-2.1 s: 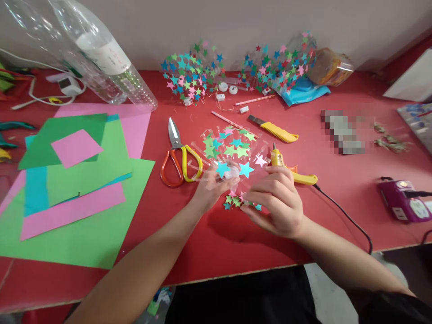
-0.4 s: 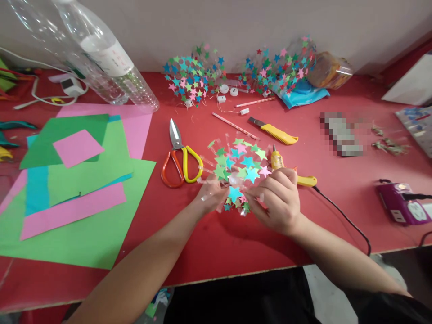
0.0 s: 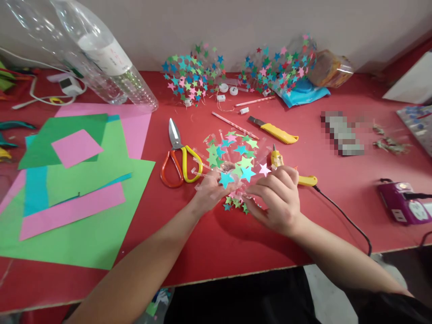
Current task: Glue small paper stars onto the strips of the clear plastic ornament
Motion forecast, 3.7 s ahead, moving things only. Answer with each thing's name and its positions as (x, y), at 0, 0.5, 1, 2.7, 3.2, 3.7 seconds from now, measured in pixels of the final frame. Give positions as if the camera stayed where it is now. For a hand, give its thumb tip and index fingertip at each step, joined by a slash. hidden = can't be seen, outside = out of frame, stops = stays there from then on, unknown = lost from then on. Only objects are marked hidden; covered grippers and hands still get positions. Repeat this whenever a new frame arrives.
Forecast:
clear plastic ornament with paper stars: (231, 166) (226, 160) (228, 158) (229, 162) (235, 177) (232, 166)
right hand: (247, 191)/(249, 194) (255, 220)/(251, 205) (256, 203)/(242, 201) (248, 193)/(244, 195) (255, 199)/(249, 202) (248, 198)/(246, 197)

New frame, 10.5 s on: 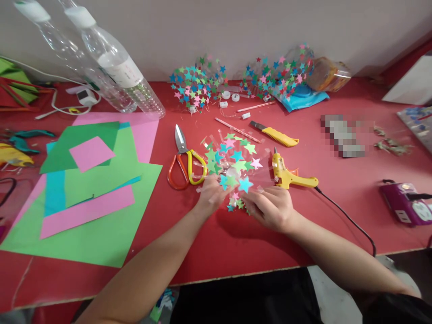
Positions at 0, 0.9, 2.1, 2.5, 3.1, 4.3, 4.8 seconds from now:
clear plastic ornament with paper stars: (232, 167) (226, 162) (224, 166) (222, 163) (226, 164) (233, 167) (247, 172)
left hand: (233, 178)/(229, 177) (236, 179)/(231, 175) (230, 169)/(228, 165) (229, 173)/(224, 168) (230, 173)/(225, 167) (233, 177)/(225, 176) unknown
right hand: (249, 198)/(247, 205) (252, 195)/(257, 200) (253, 193)/(247, 193) (260, 188)/(254, 190) (263, 171)/(259, 167) (258, 164)/(255, 155) (266, 206)/(254, 174)

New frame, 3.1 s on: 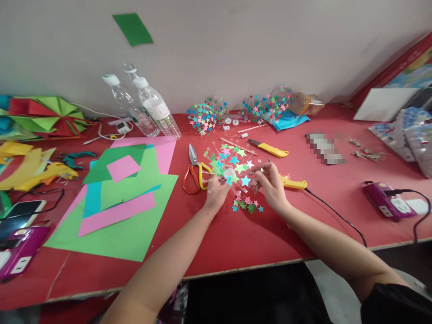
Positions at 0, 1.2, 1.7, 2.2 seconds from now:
clear plastic ornament with paper stars: (229, 170) (235, 173) (245, 169) (244, 177)
right hand: (258, 173)/(256, 170) (254, 168)/(252, 163) (259, 191)/(250, 171) (255, 190)/(250, 176)

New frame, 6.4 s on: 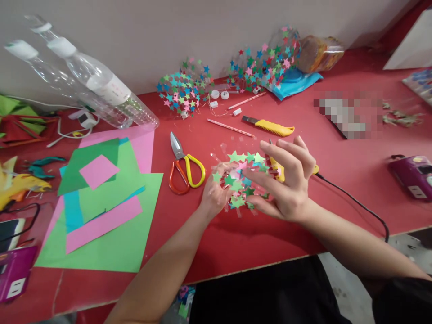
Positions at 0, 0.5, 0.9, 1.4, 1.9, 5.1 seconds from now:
clear plastic ornament with paper stars: (240, 176) (236, 173) (235, 169) (235, 165) (236, 167) (228, 161)
right hand: (248, 199)/(248, 177) (250, 201)/(246, 173) (266, 187)/(252, 172) (268, 169)/(259, 167) (269, 177)/(250, 179) (256, 195)/(249, 184)

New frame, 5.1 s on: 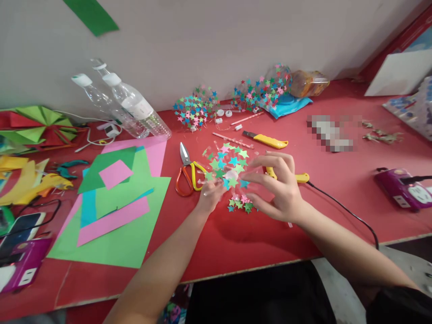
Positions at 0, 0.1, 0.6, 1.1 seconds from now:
right hand: (249, 191)/(243, 181) (244, 194)/(243, 181) (243, 187)/(243, 183) (248, 186)/(248, 188)

